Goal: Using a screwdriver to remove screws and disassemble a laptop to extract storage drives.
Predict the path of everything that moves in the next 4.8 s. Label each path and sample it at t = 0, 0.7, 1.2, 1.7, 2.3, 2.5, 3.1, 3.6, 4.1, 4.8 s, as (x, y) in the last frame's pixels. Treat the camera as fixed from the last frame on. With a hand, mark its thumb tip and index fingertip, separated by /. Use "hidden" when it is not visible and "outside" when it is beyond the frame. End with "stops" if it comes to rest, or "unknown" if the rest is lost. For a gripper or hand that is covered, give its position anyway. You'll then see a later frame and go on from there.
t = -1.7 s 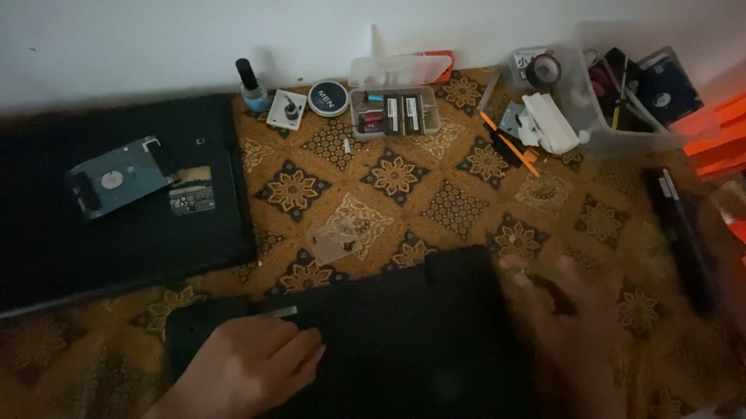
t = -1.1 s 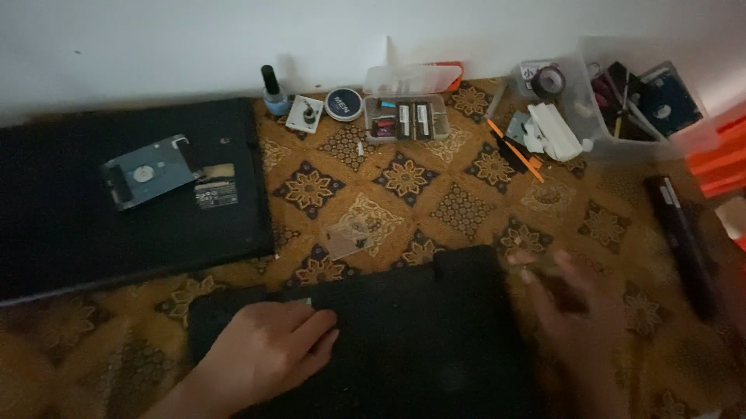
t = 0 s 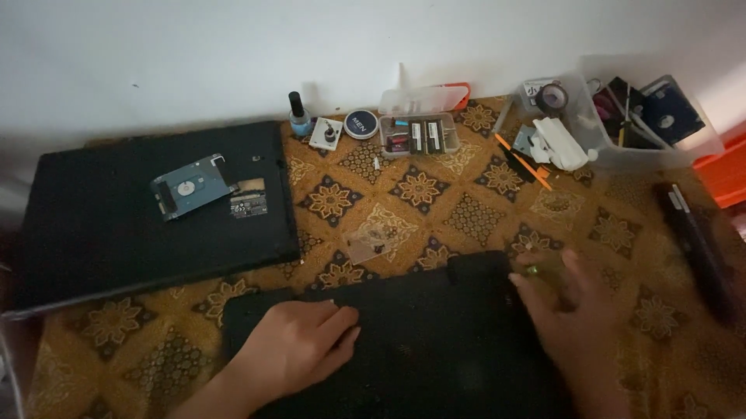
green precision screwdriver: (541, 269) (537, 271) (544, 266) (543, 266) (551, 263) (542, 265) (553, 268) (551, 267) (553, 259) (551, 257)
left hand: (354, 335)/(354, 326) (355, 336)/(354, 327) (361, 344)/(355, 318) (360, 344)/(355, 316) (359, 341)/(356, 314) (359, 341)/(356, 313) (360, 339)/(355, 314) (361, 338)/(354, 314) (358, 335)/(354, 309) (505, 292)/(498, 266)
right hand: (525, 281)/(547, 255) (517, 284)/(556, 256) (524, 278)/(550, 255) (528, 272)/(533, 257) (538, 271)/(532, 260) (535, 277)/(551, 255) (542, 277)/(543, 260) (546, 262)/(533, 260) (541, 273)/(566, 254) (533, 271)/(579, 239)

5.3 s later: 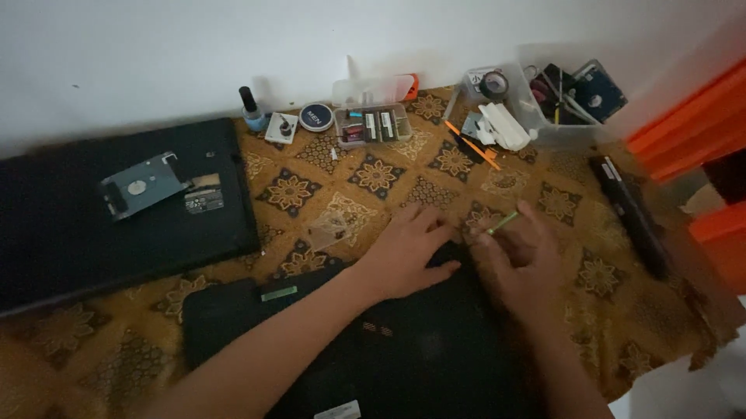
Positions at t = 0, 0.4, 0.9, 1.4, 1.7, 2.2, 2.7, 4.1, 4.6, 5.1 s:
green precision screwdriver: (500, 223) (494, 230) (499, 230) (498, 232) (500, 230) (507, 229) (506, 228) (530, 232) (536, 233) (526, 236)
left hand: (459, 264)/(452, 240) (456, 258)/(453, 241) (455, 256)/(454, 240) (453, 255)/(454, 237) (452, 256)/(457, 240) (457, 257)/(466, 242) (463, 258)/(463, 240) (448, 241)/(443, 237) (321, 227)/(309, 232) (324, 236)/(319, 224)
right hand: (483, 242)/(520, 202) (477, 247)/(519, 212) (480, 246)/(522, 215) (485, 249)/(521, 218) (485, 244)/(519, 218) (487, 245)/(527, 220) (493, 243)/(532, 216) (510, 240)/(563, 217) (514, 239)/(567, 218) (507, 244)/(559, 216)

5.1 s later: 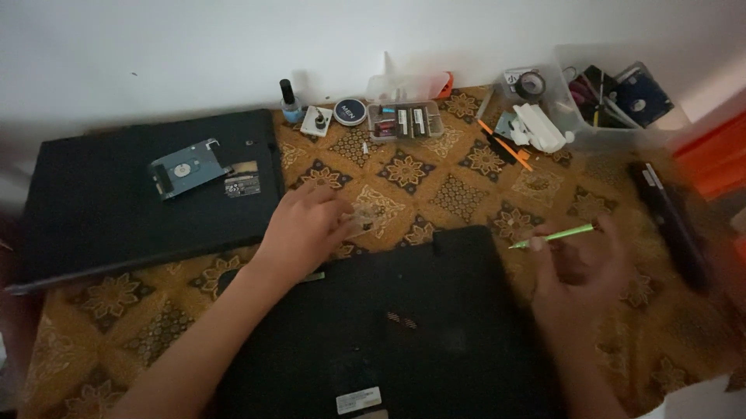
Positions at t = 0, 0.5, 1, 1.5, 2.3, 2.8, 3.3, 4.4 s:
green precision screwdriver: (558, 235) (437, 252) (268, 257) (222, 261) (218, 276) (348, 289) (349, 323) (343, 333)
left hand: (352, 226)/(348, 214) (278, 331)/(281, 300) (249, 366)/(221, 280) (219, 387)/(207, 273) (228, 385)/(212, 272) (237, 383)/(224, 276) (245, 381)/(225, 279) (243, 383)/(226, 280)
right hand: (537, 243)/(595, 216) (427, 274)/(439, 228) (270, 285)/(267, 231) (226, 282)/(216, 233) (234, 291)/(206, 255) (351, 316)/(348, 260) (351, 344)/(349, 292) (356, 356)/(339, 310)

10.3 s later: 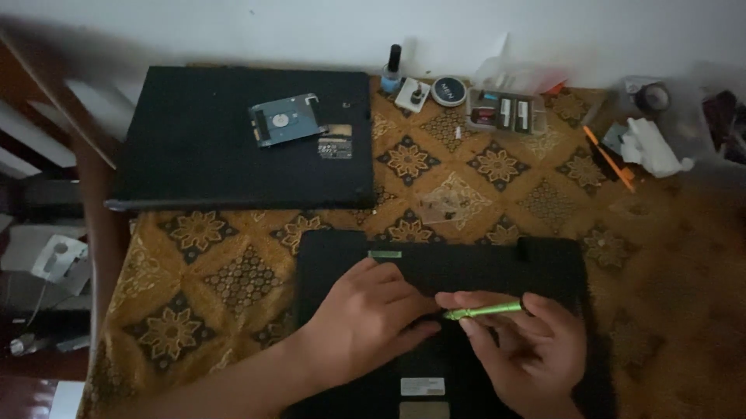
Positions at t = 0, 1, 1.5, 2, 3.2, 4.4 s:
green precision screwdriver: (485, 310) (570, 302) (559, 299) (559, 304) (552, 301) (540, 318)
small black screw: hidden (493, 291) (468, 292) (469, 297) (467, 322) hidden
left hand: (431, 330)/(431, 313) (483, 302)/(486, 261) (470, 314)/(460, 260) (466, 311)/(463, 259) (459, 337)/(464, 296) (427, 127)/(436, 126)
right hand: (469, 333)/(525, 285) (538, 312)/(642, 291) (529, 309)/(629, 283) (529, 303)/(541, 283) (521, 302)/(520, 296) (500, 309)/(503, 282)

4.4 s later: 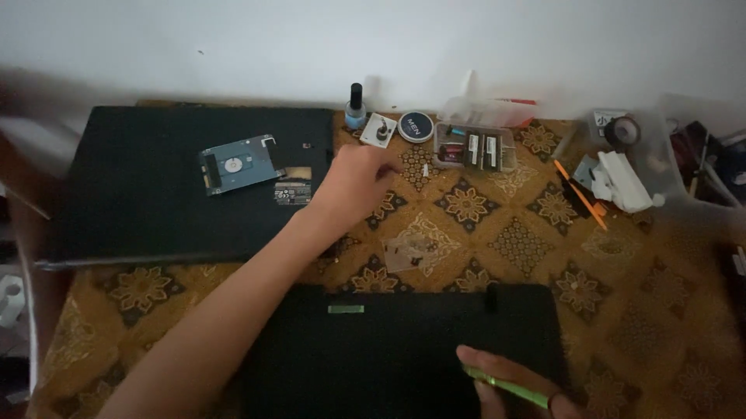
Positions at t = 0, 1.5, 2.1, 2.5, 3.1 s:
green precision screwdriver: (508, 388) (500, 387) (500, 386) (504, 379) (516, 353)
left hand: (391, 171)/(400, 169) (379, 136)/(381, 137) (377, 132)/(381, 132) (341, 127)/(358, 114) (263, 364)/(268, 325)
right hand: (467, 375)/(470, 345) (479, 405)/(462, 347) (478, 393)/(462, 348) (475, 384)/(467, 342) (494, 358)/(554, 326)

